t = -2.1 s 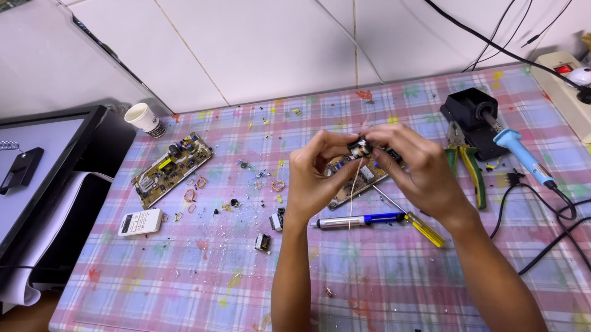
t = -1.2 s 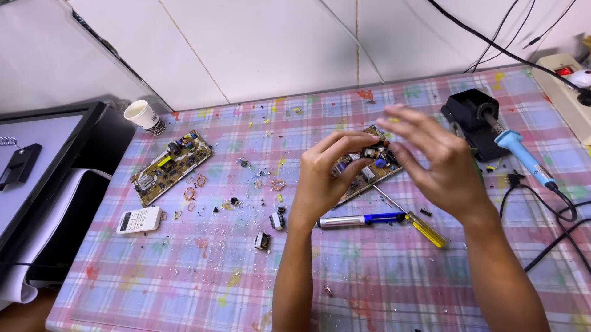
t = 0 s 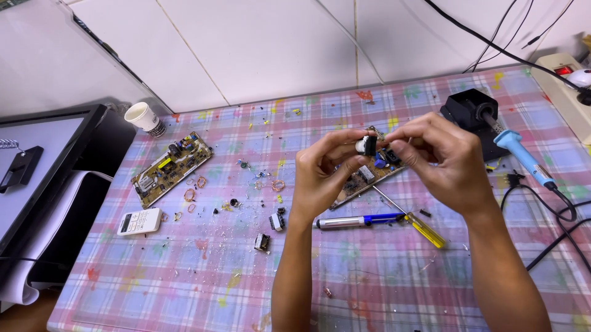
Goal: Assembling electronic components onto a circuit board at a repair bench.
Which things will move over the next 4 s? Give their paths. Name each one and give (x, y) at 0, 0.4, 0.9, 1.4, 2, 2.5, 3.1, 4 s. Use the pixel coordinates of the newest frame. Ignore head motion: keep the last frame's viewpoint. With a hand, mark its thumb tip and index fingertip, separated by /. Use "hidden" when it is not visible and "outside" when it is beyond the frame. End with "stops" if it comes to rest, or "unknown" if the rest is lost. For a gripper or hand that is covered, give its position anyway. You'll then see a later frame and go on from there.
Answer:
small black and white transformer: (367, 146) (372, 150) (372, 143) (376, 154) (368, 142) (369, 140) (361, 137) (330, 124)
thin copper wire: (386, 141) (388, 144) (387, 140) hidden hidden hidden (374, 159) (430, 140)
left hand: (367, 161)/(364, 137) (375, 164)/(370, 142) (371, 152)/(368, 131) (379, 161)/(376, 139) (363, 148)/(366, 133) (364, 146)/(369, 134) (357, 143)/(360, 129) (333, 131)/(328, 118)
right hand: (392, 143)/(390, 140) (389, 143)/(394, 148) (391, 136)/(388, 134) (382, 149)/(385, 126) (378, 159)/(374, 155) (377, 160)/(382, 164) (374, 169)/(361, 156) (452, 115)/(436, 127)

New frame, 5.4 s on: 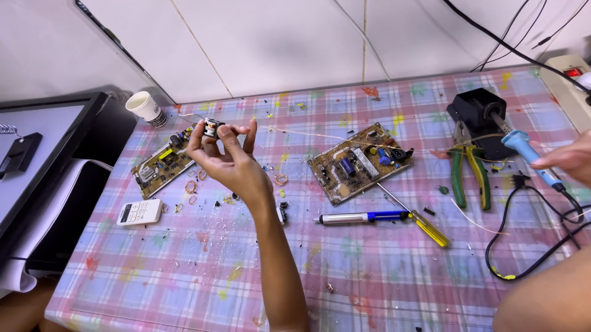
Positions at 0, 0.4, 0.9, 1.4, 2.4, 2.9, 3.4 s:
small black and white transformer: (212, 128) (305, 117) (378, 139) (383, 144) (385, 142) (346, 128) (357, 135)
thin copper wire: hidden (327, 120) (398, 151) (414, 151) (395, 154) (478, 117) (479, 98)
left hand: (221, 129)/(205, 124) (309, 127)/(302, 108) (372, 143)/(383, 129) (375, 148)/(388, 136) (372, 146)/(387, 133) (347, 135)/(352, 117) (348, 142)/(361, 125)

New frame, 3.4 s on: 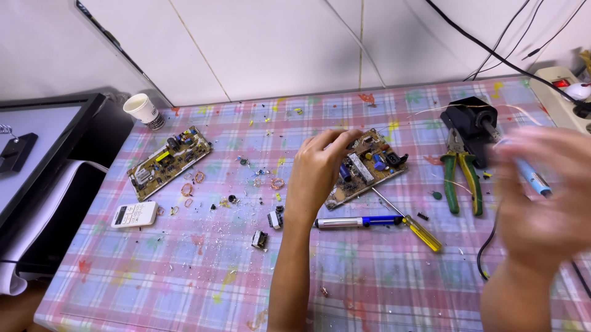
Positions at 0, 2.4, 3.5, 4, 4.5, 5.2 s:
small black and white transformer: (354, 141) (327, 133) (376, 132) (370, 132) (378, 134) (376, 138)
thin copper wire: (471, 107) (470, 113) hidden (449, 148) (455, 168) (458, 164)
left hand: (346, 147)/(358, 131) (329, 136)/(331, 123) (370, 136)/(374, 126) (370, 141)/(360, 122) (377, 146)/(369, 138) (380, 145)/(367, 130)
right hand: (469, 136)/(466, 141) (530, 121)/(554, 83) (387, 143)/(389, 126) (390, 143)/(388, 140) (394, 143)/(394, 144) (393, 140)/(396, 134)

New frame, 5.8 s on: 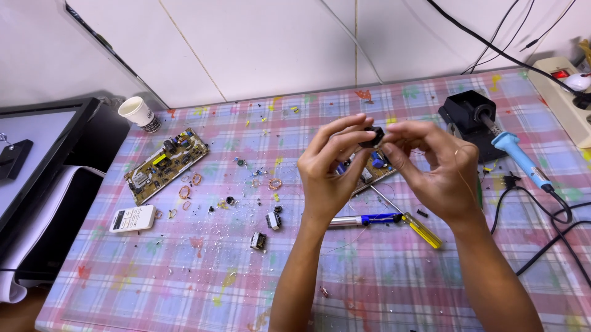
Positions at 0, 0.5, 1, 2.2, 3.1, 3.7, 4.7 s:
small black and white transformer: (372, 136) (379, 149) (374, 146) (360, 135) (363, 137) (350, 134) (350, 130)
thin copper wire: (457, 157) (397, 141) hidden (371, 149) (381, 146) (405, 151) (384, 151)
left hand: (370, 144)/(371, 134) (384, 161)/(356, 130) (376, 154)/(365, 133) (356, 141)/(339, 127) (363, 142)/(365, 129) (352, 141)/(352, 125) (354, 139)/(345, 126)
right hand: (383, 147)/(390, 128) (392, 146)/(404, 124) (391, 143)/(397, 127) (387, 168)/(376, 162) (393, 154)/(387, 150) (429, 162)/(419, 161) (403, 150)/(400, 125)

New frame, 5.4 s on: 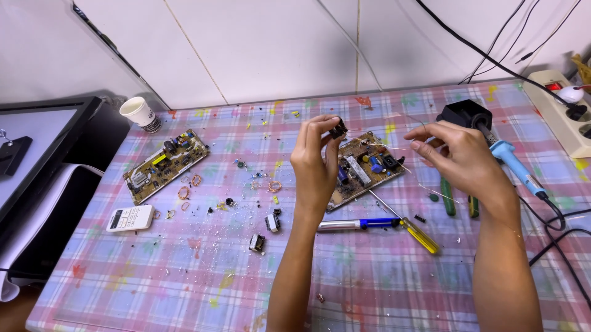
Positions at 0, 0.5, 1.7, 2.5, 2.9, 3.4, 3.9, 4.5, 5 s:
small black and white transformer: (337, 128) (345, 135) (346, 133) (335, 132) (333, 134) (367, 152) (326, 139) (335, 141) (361, 141)
thin copper wire: (406, 148) (388, 142) (430, 161) (439, 120) hidden hidden hidden hidden (379, 148)
left hand: (335, 134)/(337, 123) (344, 138)/(347, 128) (341, 141)/(346, 124) (340, 142)/(338, 124) (333, 142)/(335, 123) (366, 158)/(371, 143) (330, 146)/(327, 132) (332, 146)/(337, 133) (365, 155)/(359, 134)
right hand: (413, 144)/(408, 141) (400, 144)/(397, 139) (503, 176)/(493, 141) (506, 118)/(495, 121) unknown

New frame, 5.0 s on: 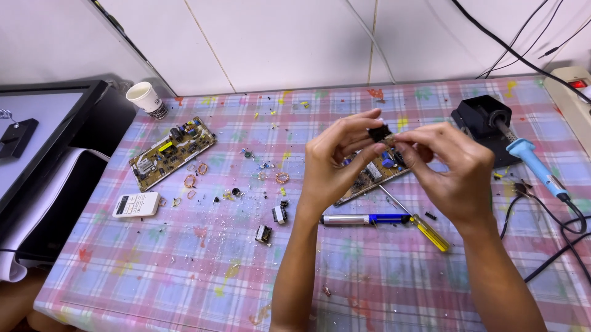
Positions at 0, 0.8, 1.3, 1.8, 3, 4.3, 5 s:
small black and white transformer: (380, 133) (394, 143) (395, 141) (383, 139) (387, 141) (363, 126) (337, 119)
thin copper wire: (397, 141) (414, 134) (414, 136) (402, 138) (400, 154) (373, 75) (366, 109)
left hand: (382, 147)/(377, 125) (397, 154)/(395, 133) (402, 154)/(387, 126) (384, 144)/(386, 125) (382, 144)/(387, 128) (367, 137)/(363, 116) (350, 123)/(340, 106)
right hand: (399, 142)/(398, 139) (418, 140)/(412, 128) (416, 140)/(417, 126) (404, 139)/(407, 132) (407, 161)/(404, 155) (474, 149)/(490, 83) (415, 185)/(404, 146)

